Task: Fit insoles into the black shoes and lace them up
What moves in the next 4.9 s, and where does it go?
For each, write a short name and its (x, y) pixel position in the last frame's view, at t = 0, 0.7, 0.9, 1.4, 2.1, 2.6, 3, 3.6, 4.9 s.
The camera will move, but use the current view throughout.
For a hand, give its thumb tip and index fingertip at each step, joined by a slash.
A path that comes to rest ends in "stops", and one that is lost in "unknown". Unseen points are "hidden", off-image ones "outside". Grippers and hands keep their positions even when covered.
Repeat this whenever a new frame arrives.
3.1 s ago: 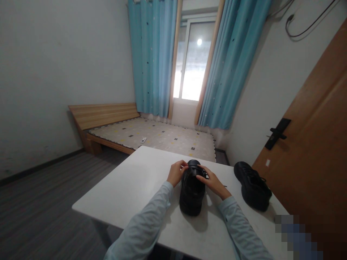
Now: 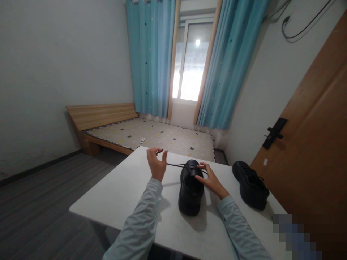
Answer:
black shoelace: (169, 164) (182, 166) (182, 167) (178, 164) (167, 163) (158, 164) (144, 155) (137, 172) (147, 168)
left hand: (166, 151)/(161, 151) (184, 170)/(186, 168) (184, 169)/(185, 169) (175, 159)/(176, 161) (158, 153)/(160, 154) (145, 154)/(147, 154) (136, 151)/(136, 152) (147, 161)/(149, 159) (198, 182)/(200, 185)

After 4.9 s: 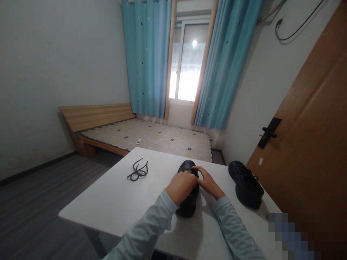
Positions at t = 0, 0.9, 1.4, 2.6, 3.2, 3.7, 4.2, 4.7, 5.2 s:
gray insole: hidden hidden hidden hidden hidden hidden hidden (193, 185) (189, 192)
left hand: (191, 184)/(194, 187) (193, 185)/(192, 184) (194, 191)/(191, 189) (194, 181)/(193, 183) (195, 179)/(194, 178) (197, 176)/(198, 175) (197, 187)/(200, 176) (194, 192)/(193, 192) (195, 204)/(196, 203)
right hand: (193, 177)/(192, 169) (193, 176)/(191, 169) (193, 176)/(192, 170) (194, 175)/(192, 169) (195, 176)/(193, 169) (194, 175)/(192, 168) (197, 170)/(193, 168) stops

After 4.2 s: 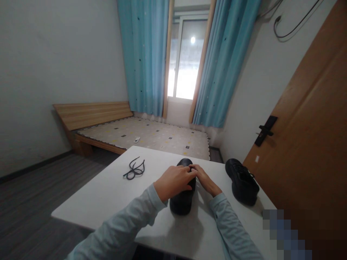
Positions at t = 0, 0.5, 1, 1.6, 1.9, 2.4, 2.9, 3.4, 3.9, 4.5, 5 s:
black shoe: (183, 191) (184, 188) (183, 184) (181, 194) (179, 199) (180, 192) stops
gray insole: hidden (186, 185) (180, 195) (174, 193) (172, 178) (156, 144) (134, 149) (133, 158) (133, 168) (127, 169) (127, 168)
left hand: (191, 186)/(194, 176) (188, 191)/(187, 192) (187, 204)/(188, 203) (174, 183)/(181, 179) (172, 155)/(177, 154) (152, 123)/(155, 121) (130, 138)/(132, 135) (128, 157)/(135, 153) (124, 180)/(130, 179) (118, 191)/(124, 185) (132, 181)/(132, 177)

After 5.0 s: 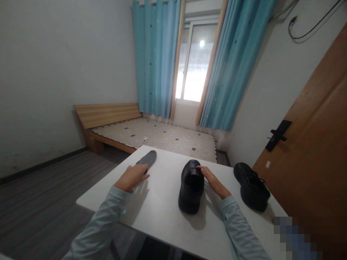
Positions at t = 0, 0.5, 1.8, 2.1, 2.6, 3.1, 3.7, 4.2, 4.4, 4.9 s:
black shoe: (191, 187) (193, 184) (185, 177) (167, 166) (144, 161) (140, 164) (136, 164) stops
left hand: (148, 176)/(148, 171) (202, 207)/(201, 187) (184, 188)/(189, 180) (163, 176)/(167, 171) (139, 170)/(141, 166) (134, 171)/(135, 167) (148, 167)/(149, 161) (183, 175)/(188, 175) (180, 175)/(186, 175) (178, 176)/(184, 177)
right hand: (202, 169)/(197, 168) (203, 169)/(197, 167) (207, 166)/(204, 170) (206, 167)/(203, 171) (205, 167)/(202, 172) (205, 168)/(202, 172) (205, 172)/(204, 173) (231, 176)/(231, 170) (244, 184)/(245, 175) (249, 192)/(249, 185)

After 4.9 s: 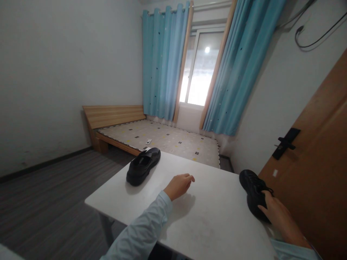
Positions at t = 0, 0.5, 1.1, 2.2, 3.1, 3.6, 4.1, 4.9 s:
black shoe: (257, 195) (254, 195) (230, 185) (203, 186) (203, 191) stops
black shoelace: (260, 185) (258, 184) (233, 175) (204, 175) (203, 176) (202, 176) (203, 176) (210, 175)
left hand: (189, 181)/(194, 182) (187, 182)/(192, 183) (188, 182)/(193, 182) (194, 181)/(195, 181) (196, 181)/(194, 181) (198, 181)/(198, 177) (201, 182)/(204, 169) (204, 181)/(207, 175)
right hand: (260, 202)/(259, 194) (256, 197)/(256, 192) (231, 187)/(232, 184) (201, 196)/(198, 197) (209, 178)/(208, 175) (205, 184)/(204, 177) (207, 181)/(206, 181) (214, 174)/(212, 177)

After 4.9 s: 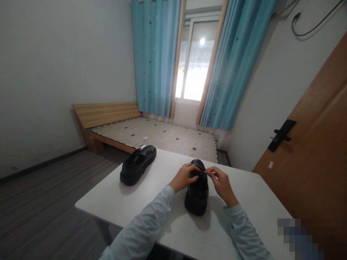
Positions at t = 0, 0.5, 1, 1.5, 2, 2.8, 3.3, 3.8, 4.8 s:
black shoelace: (203, 172) (206, 173) (207, 173) (208, 174) (211, 175) (203, 174) (199, 173) stops
left hand: (198, 178)/(201, 172) (197, 178)/(199, 170) (196, 178)/(199, 172) (197, 178)/(199, 172) (196, 178)/(198, 172) (197, 173)/(194, 173) (193, 168)/(192, 170) (187, 160)/(187, 163) (196, 176)/(197, 171)
right hand: (207, 171)/(205, 174) (214, 167)/(212, 172) (219, 166)/(215, 171) (221, 165)/(218, 171) (229, 164)/(226, 170) (208, 172)/(207, 174) (205, 175)/(203, 177) (204, 177)/(202, 176) (202, 178)/(198, 177)

